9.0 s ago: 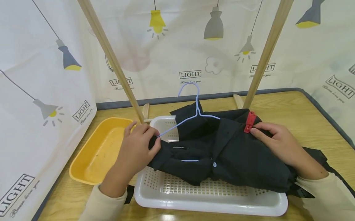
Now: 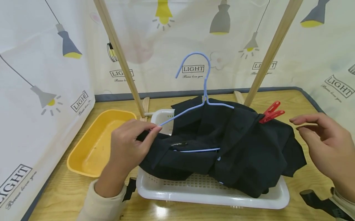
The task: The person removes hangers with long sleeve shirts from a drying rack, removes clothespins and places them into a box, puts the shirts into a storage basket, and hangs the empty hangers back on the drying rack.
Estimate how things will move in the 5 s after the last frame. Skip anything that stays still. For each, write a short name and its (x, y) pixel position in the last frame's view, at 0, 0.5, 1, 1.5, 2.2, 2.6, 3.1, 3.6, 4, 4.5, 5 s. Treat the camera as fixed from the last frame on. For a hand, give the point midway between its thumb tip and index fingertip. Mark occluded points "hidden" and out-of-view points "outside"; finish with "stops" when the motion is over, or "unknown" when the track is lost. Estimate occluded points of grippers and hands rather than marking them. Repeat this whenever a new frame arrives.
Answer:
black long-sleeve shirt: (231, 150) (229, 149) (222, 150) (222, 150) (222, 149) stops
blue wire hanger: (205, 101) (205, 102) (203, 106) (201, 109) (201, 109) (200, 109) stops
red clothespin: (271, 113) (268, 113) (256, 117) (254, 119) (253, 119) stops
left hand: (160, 128) (161, 128) (163, 129) (166, 129) (154, 122) (135, 117) (136, 128) (139, 129) (136, 134) (135, 139) (134, 139)
right hand: (290, 123) (268, 118) (250, 126) (249, 128) stops

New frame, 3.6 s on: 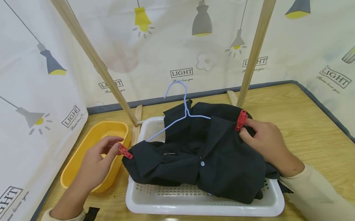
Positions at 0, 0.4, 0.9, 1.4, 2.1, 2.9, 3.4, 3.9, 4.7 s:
red clothespin: (125, 152) (124, 154) (122, 155) (122, 155) (106, 150) (100, 160) (104, 161) (108, 163) (107, 171)
left hand: (126, 139) (124, 144) (123, 150) (122, 150) (105, 146) (105, 157) (111, 158) (116, 161) (114, 169)

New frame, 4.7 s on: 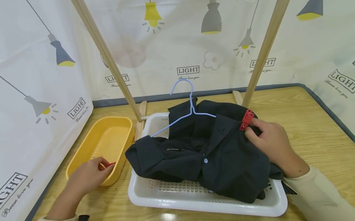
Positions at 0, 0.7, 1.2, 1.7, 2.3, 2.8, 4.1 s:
left hand: (117, 163) (115, 163) (115, 162) (112, 147) (141, 129) (175, 127) (239, 118)

